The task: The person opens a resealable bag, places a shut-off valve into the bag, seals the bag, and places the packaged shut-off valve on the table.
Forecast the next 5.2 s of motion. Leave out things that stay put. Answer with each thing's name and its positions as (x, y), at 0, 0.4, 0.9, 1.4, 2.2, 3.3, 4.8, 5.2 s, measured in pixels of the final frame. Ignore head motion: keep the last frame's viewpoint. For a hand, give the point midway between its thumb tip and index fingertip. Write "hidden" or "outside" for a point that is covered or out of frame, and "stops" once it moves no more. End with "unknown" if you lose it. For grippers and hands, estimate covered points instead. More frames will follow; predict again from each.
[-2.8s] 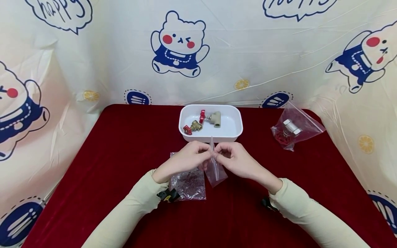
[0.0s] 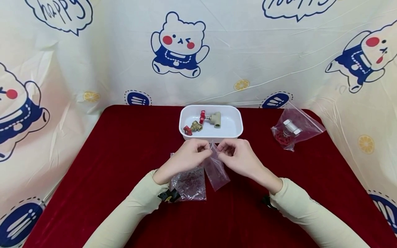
clear resealable plastic bag: (216, 168) (216, 165) (219, 169) (219, 166) (216, 160) (214, 157) stops
left hand: (203, 155) (200, 154) (212, 158) (214, 162) (208, 155) (200, 154) (208, 156) (217, 155)
right hand: (213, 154) (217, 153) (215, 153) (217, 150) (212, 158) (218, 158) (222, 156) (218, 160)

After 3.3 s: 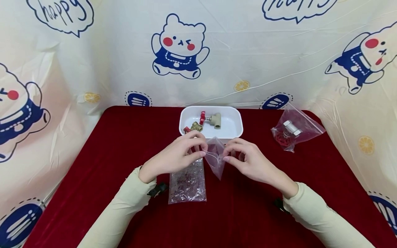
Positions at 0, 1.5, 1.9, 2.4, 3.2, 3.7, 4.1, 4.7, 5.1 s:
left hand: (200, 155) (208, 156) (217, 156) (214, 157) (214, 157) (212, 157) stops
right hand: (218, 159) (222, 157) (218, 161) (223, 140) (209, 109) (200, 112) (194, 115) (190, 125) (195, 130)

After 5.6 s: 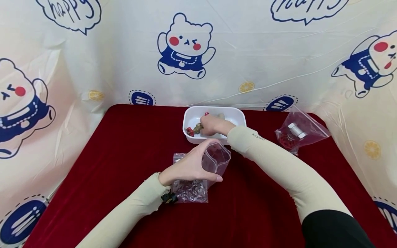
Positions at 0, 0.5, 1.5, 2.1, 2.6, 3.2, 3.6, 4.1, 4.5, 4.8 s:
brass shut-off valve with red handle: (196, 129) (196, 130) (196, 133) (197, 133) (198, 132) (201, 129) (204, 127) (209, 124) (212, 124) (216, 122)
right hand: (198, 130) (198, 130) (198, 135) (200, 134) (200, 134) (198, 127) (200, 125) (205, 121) (208, 122) (211, 120)

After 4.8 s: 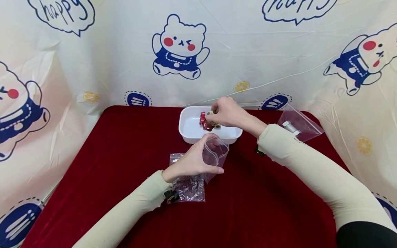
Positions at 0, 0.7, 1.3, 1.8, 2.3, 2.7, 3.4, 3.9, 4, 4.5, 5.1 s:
brass shut-off valve with red handle: (210, 121) (216, 120) (219, 127) (219, 136) (219, 140) (219, 142) (217, 146) (214, 147) (213, 148) (212, 151) hidden
right hand: (206, 119) (212, 119) (217, 124) (216, 133) (215, 138) (214, 141) (212, 145) (211, 146) (211, 146) (209, 149) (207, 149)

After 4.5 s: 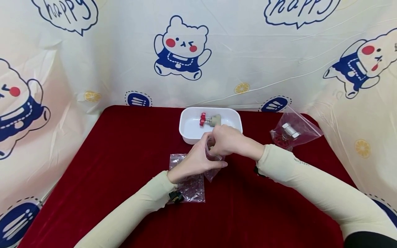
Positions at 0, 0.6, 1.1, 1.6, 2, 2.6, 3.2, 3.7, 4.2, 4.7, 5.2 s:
clear resealable plastic bag: (214, 160) (214, 162) (213, 164) (213, 165) (213, 157) (212, 158) (213, 158) (218, 155) stops
brass shut-off valve with red handle: (213, 152) hidden hidden hidden (210, 154) (212, 157) (210, 159) (212, 162) (214, 160) stops
left hand: (217, 148) (214, 147) (213, 149) (214, 147) (211, 142) (208, 138) (204, 138) (202, 142) stops
right hand: (210, 149) (207, 150) (206, 152) (207, 151) (209, 144) (210, 169) (218, 160) (230, 151) (231, 148) (229, 144) (232, 143)

